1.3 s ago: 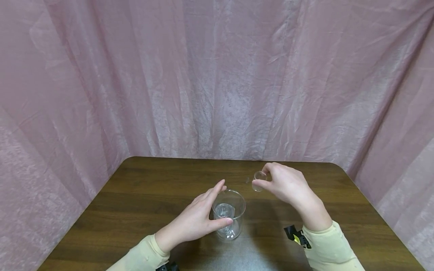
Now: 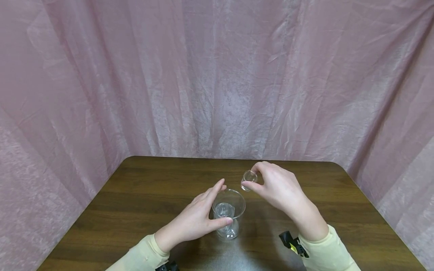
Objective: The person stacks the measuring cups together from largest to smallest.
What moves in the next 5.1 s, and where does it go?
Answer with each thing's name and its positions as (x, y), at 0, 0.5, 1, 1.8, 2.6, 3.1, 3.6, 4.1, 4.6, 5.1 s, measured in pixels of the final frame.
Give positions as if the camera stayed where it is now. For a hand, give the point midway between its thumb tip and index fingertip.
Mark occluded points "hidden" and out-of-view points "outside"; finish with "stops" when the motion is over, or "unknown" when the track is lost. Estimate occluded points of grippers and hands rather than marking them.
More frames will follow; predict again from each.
small clear measuring cup: (249, 181) (244, 183) (238, 187) (232, 198) (228, 204) (228, 206) (227, 206) (227, 208) stops
right hand: (245, 180) (241, 183) (236, 186) (229, 197) (225, 203) (225, 206) (224, 206) (225, 208) (226, 208) (226, 212)

